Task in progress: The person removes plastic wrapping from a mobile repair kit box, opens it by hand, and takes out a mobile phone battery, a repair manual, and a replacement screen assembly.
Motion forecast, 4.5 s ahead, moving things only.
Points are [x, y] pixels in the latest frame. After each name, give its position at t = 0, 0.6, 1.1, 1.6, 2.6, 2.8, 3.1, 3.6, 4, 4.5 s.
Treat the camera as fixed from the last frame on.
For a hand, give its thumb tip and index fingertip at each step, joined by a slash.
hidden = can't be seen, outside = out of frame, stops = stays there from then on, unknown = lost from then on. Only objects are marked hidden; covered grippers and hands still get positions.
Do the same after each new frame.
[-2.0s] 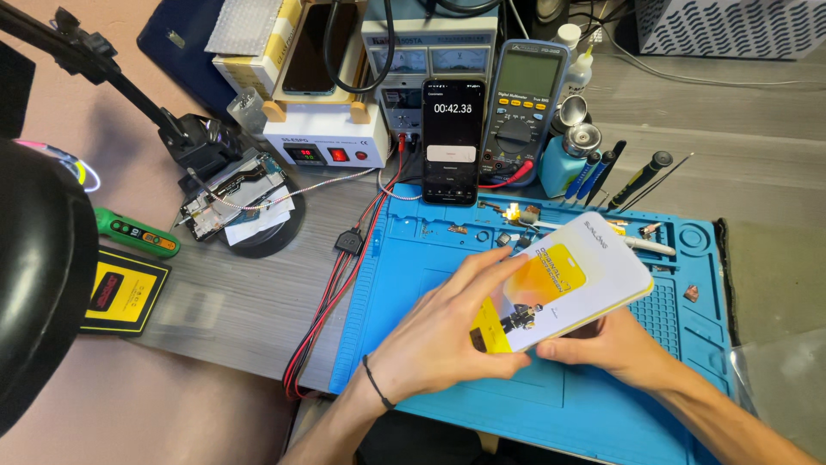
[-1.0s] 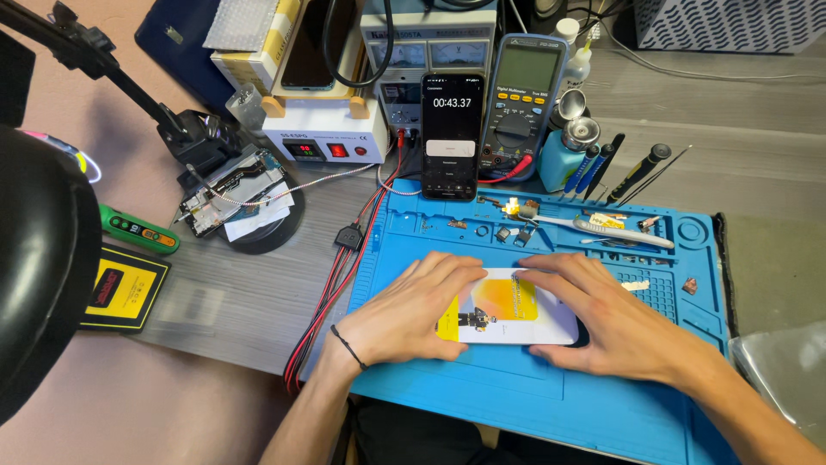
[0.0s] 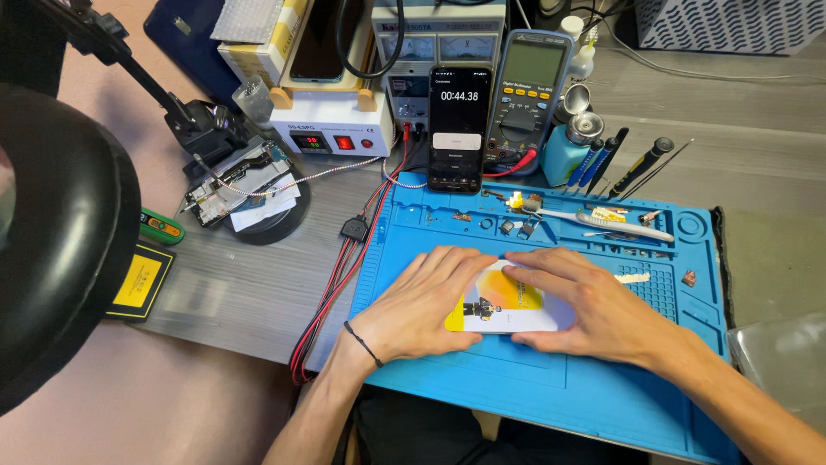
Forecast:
white and yellow printed tin lid: [508, 298] [504, 299] [506, 298] [510, 298] [505, 294] [505, 292] [514, 285] [522, 289] [536, 299] [539, 305]
yellow tin box base with black insert: [508, 304] [505, 304] [506, 303] [509, 303] [505, 299] [506, 297] [511, 290] [512, 292] [523, 302] [525, 307]
left hand: [475, 343]/[491, 266] [472, 341]/[489, 273] [471, 343]/[492, 273] [472, 343]/[492, 271] [460, 343]/[482, 260] [454, 337]/[477, 257] [489, 335]/[483, 229] [520, 354]/[478, 213] [529, 389]/[486, 227] [530, 399]/[502, 261]
right hand: [516, 336]/[505, 276] [516, 335]/[506, 276] [514, 337]/[507, 277] [522, 337]/[529, 282] [520, 332]/[528, 266] [523, 327]/[530, 261] [540, 338]/[537, 257] [547, 342]/[539, 265] [551, 343]/[543, 267] [548, 338]/[552, 266]

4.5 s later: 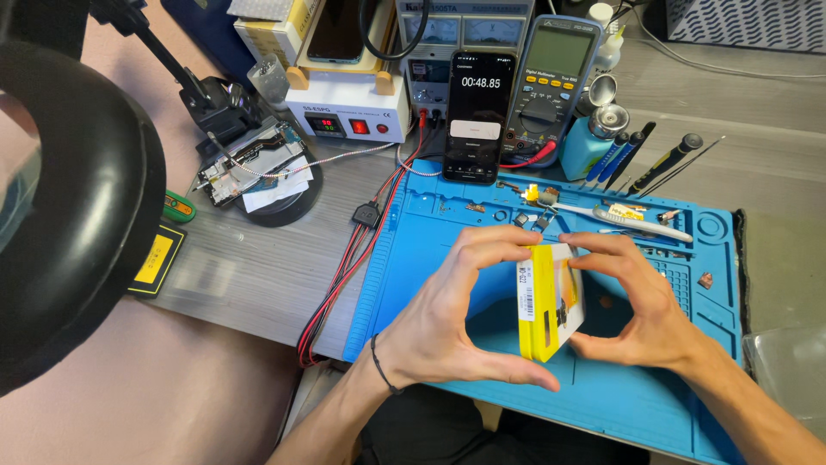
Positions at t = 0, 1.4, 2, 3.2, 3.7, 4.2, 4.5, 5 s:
white and yellow printed tin lid: [558, 300] [557, 294] [544, 284] [532, 290] [533, 286] [554, 311] [568, 319] [574, 314]
yellow tin box base with black insert: [543, 301] [542, 295] [528, 284] [520, 293] [522, 289] [544, 314] [562, 325] [567, 320]
small metal blade: hidden hidden hidden [636, 280] [639, 282] [618, 269] [617, 341] [614, 347]
left hand: [548, 395]/[527, 253] [541, 375]/[527, 226] [547, 345]/[513, 220] [553, 353]/[509, 227] [555, 343]/[507, 221] [578, 353]/[525, 247] [602, 358]/[567, 288] [613, 376]/[588, 298]
right hand: [561, 333]/[570, 261] [557, 333]/[572, 266] [635, 246]/[625, 242] [650, 288]/[650, 284] [651, 295]/[650, 286] [629, 285]/[633, 280] [633, 354]/[645, 336] [623, 349]/[636, 339]

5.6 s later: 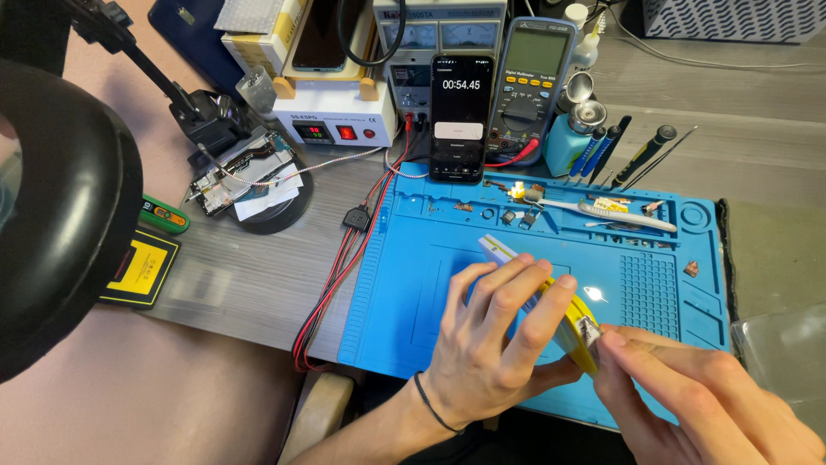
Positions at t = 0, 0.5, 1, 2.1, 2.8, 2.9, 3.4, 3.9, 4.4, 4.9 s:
white and yellow printed tin lid: [554, 301] [554, 301] [556, 302] [558, 302] [560, 303] [559, 303] [558, 300] [560, 300] [561, 293] [543, 286]
yellow tin box base with black insert: [547, 307] [548, 308] [549, 308] [552, 310] [553, 311] [553, 311] [552, 308] [554, 307] [553, 301] [532, 291]
small metal blade: [592, 329] [593, 331] [595, 333] [599, 337] [605, 343] [604, 342] [605, 347] [608, 350] [611, 361] [613, 251]
left hand: [594, 361]/[569, 284] [599, 354]/[571, 284] [600, 356]/[574, 285] [601, 358]/[572, 281] [603, 359]/[572, 280] [602, 355]/[570, 278] [602, 353]/[563, 273] [605, 348]/[567, 274] [589, 339]/[547, 256] [557, 325]/[505, 230]
right hand: [609, 331]/[612, 322] [612, 343]/[608, 327] [615, 340]/[613, 331] [624, 346]/[617, 333] [623, 353]/[621, 342] [623, 355]/[621, 344] [636, 363]/[620, 349] [634, 366]/[625, 350] [630, 379]/[625, 357] [626, 262]/[629, 261]

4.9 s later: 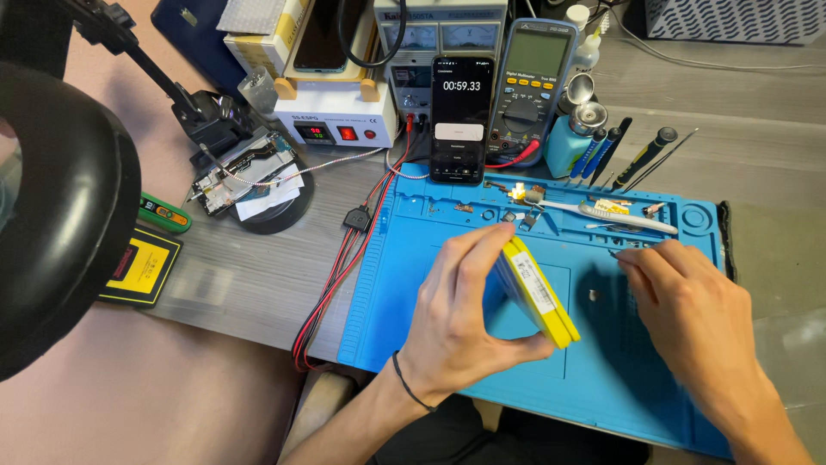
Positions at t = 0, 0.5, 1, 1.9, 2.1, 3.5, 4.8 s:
white and yellow printed tin lid: [543, 288] [536, 276] [525, 276] [555, 266] [553, 238] [546, 263] [555, 264]
yellow tin box base with black insert: [532, 293] [524, 283] [522, 284] [528, 297] [528, 298] [529, 332] [526, 335]
white Sunlong repair kit packet: hidden hidden hidden [547, 302] [547, 302] [540, 337] [530, 269]
left hand: [557, 327]/[505, 232] [528, 319]/[492, 219] [497, 317]/[487, 224] [486, 333]/[488, 227] [483, 336]/[481, 216] [494, 365]/[497, 321] [473, 275]/[477, 279]
right hand: [628, 264]/[630, 263] [572, 335]/[563, 255] [545, 334]/[527, 260] [567, 288]/[549, 260] [592, 265]/[569, 248] [572, 250]/[573, 230] [622, 234]/[581, 250]

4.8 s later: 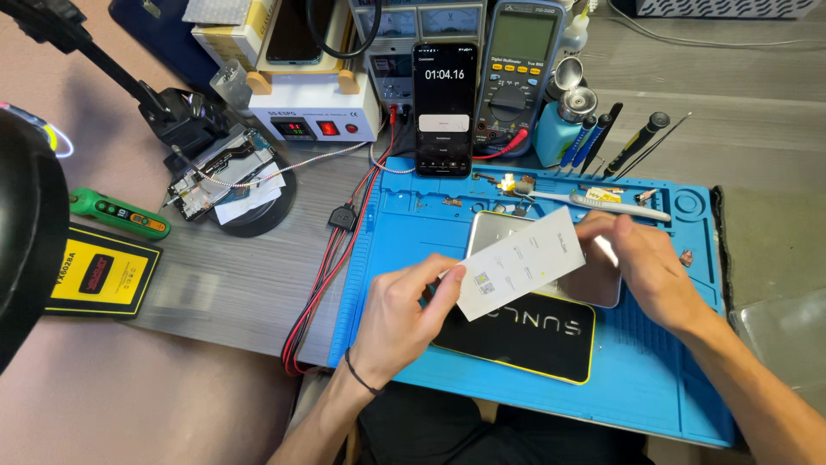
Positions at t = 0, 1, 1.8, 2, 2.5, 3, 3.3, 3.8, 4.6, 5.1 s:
white Sunlong repair kit packet: [519, 264] [540, 253] [537, 265] [524, 302] [528, 304] [536, 296] [542, 299] [543, 283] [586, 225] [566, 270]
left hand: [458, 275]/[463, 278] [472, 281]/[475, 285] [480, 294]/[481, 295] [505, 330]/[515, 291] [507, 316]/[499, 269] [527, 324]/[510, 308] [508, 303]/[508, 295] [510, 286]/[508, 278] [514, 258]/[515, 248] [526, 270]/[527, 257]
right hand: [610, 225]/[570, 243] [595, 243]/[584, 232] [598, 245]/[593, 254] [589, 277]/[572, 268] [569, 287]/[558, 237] [545, 308]/[530, 304] [548, 310]/[540, 303] [552, 305]/[538, 292] [584, 274]/[575, 285] [569, 280]/[561, 275]

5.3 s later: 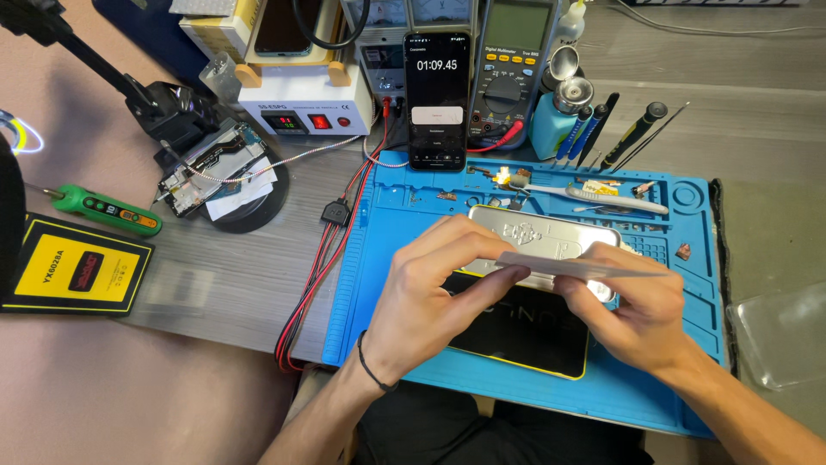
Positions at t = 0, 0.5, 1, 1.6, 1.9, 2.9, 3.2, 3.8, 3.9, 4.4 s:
white Sunlong repair kit packet: [577, 266] [556, 220] [549, 220] [545, 217] [544, 217] [543, 221] [542, 216] [546, 229] [537, 227] [519, 227]
left hand: [520, 271]/[519, 261] [503, 255]/[502, 271] [500, 254]/[504, 267] [495, 252]/[505, 263] [494, 252]/[503, 263] [489, 248]/[489, 225] [484, 243]/[491, 205] [527, 275]/[524, 216] [536, 281]/[539, 244] [497, 247]/[515, 233]
right hand: [565, 278]/[554, 274] [566, 287]/[552, 289] [564, 291]/[553, 303] [568, 288]/[560, 305] [569, 288]/[558, 302] [584, 271]/[563, 259] [580, 269]/[561, 252] [550, 296]/[548, 257] [538, 297]/[540, 259] [563, 276]/[555, 270]

